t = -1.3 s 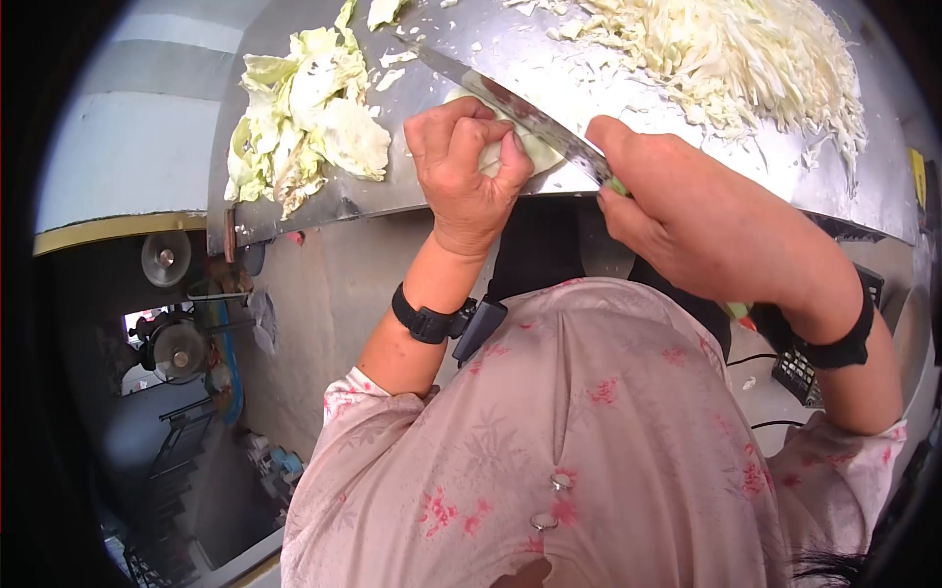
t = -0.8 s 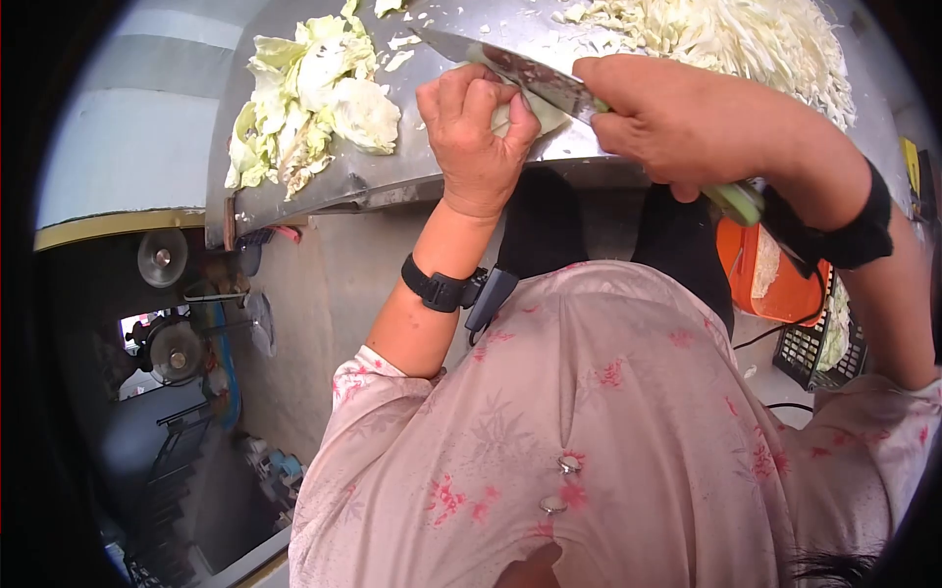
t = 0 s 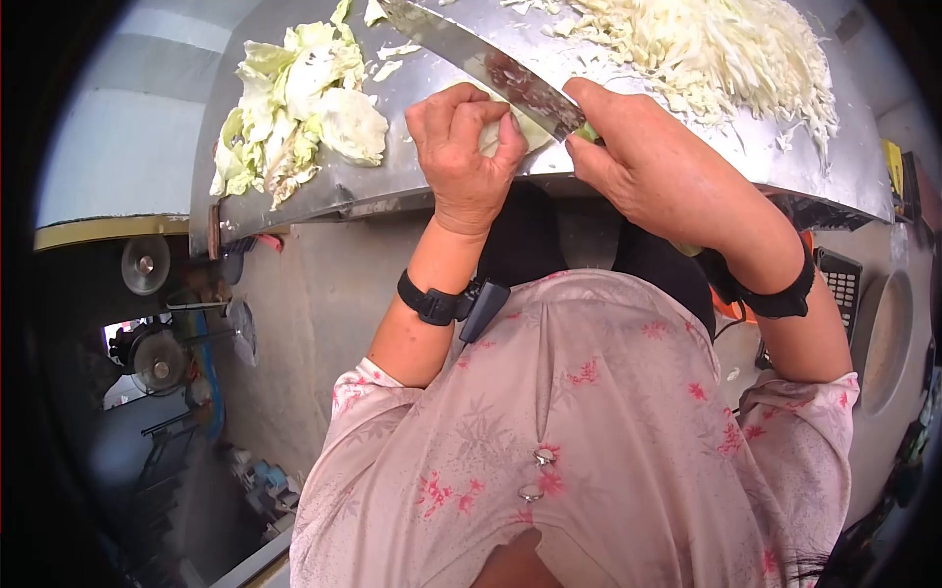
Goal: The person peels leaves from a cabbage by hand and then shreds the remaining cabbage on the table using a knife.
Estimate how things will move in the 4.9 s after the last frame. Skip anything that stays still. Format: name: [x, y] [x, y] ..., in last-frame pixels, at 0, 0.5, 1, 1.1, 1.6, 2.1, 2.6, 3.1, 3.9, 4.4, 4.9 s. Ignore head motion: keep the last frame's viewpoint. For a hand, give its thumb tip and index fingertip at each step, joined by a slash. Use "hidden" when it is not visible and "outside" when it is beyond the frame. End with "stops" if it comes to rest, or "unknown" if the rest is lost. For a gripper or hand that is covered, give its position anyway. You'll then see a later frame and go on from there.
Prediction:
large knife with green handle: [527, 91] [524, 94] [530, 103] [509, 97] [521, 89] [525, 94] [548, 101] [536, 108] [531, 77] [538, 91] [537, 97]
left hand: [506, 119]/[504, 111] [509, 116]/[503, 112] [508, 116]/[504, 109] [508, 117]/[505, 111] [508, 119]/[502, 111] [505, 121]/[501, 114] [507, 117]/[499, 113] [507, 116]/[501, 113] [492, 129]/[487, 123] stops
right hand: [572, 141]/[574, 119] [565, 130]/[556, 120] [567, 136]/[568, 137] [548, 128]/[551, 128] [562, 132]/[564, 117] [568, 138]/[561, 127] [587, 135]/[580, 136] [570, 144]/[577, 145] [560, 129]/[573, 116] [569, 115]/[581, 122] [579, 144]/[584, 122]

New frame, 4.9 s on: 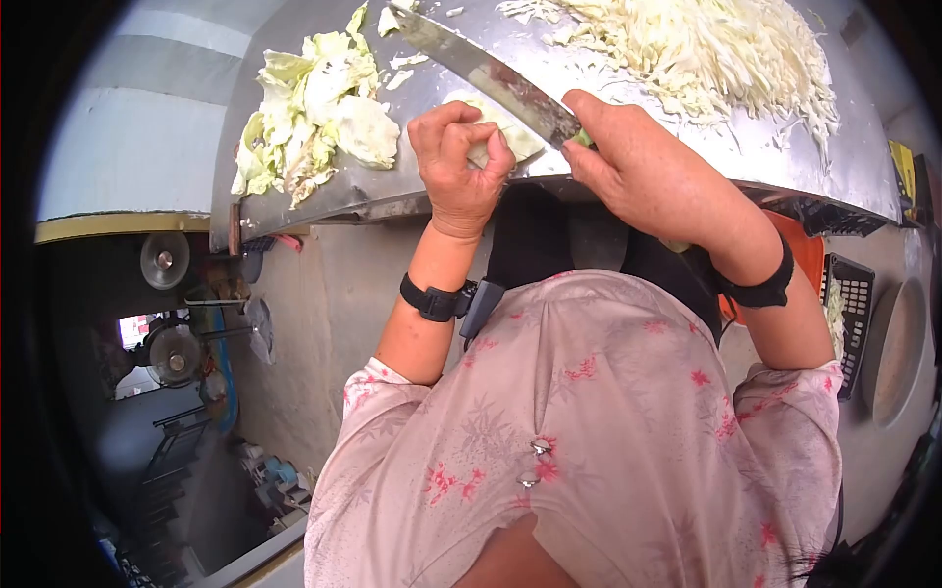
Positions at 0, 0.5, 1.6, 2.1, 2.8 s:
large knife with green handle: [527, 103] [509, 113] [521, 110] [507, 108] [497, 121]
right hand: [567, 146]/[572, 125] [553, 169]/[558, 144] [566, 134]/[588, 141] [538, 133]/[547, 132] [546, 168]/[560, 153]

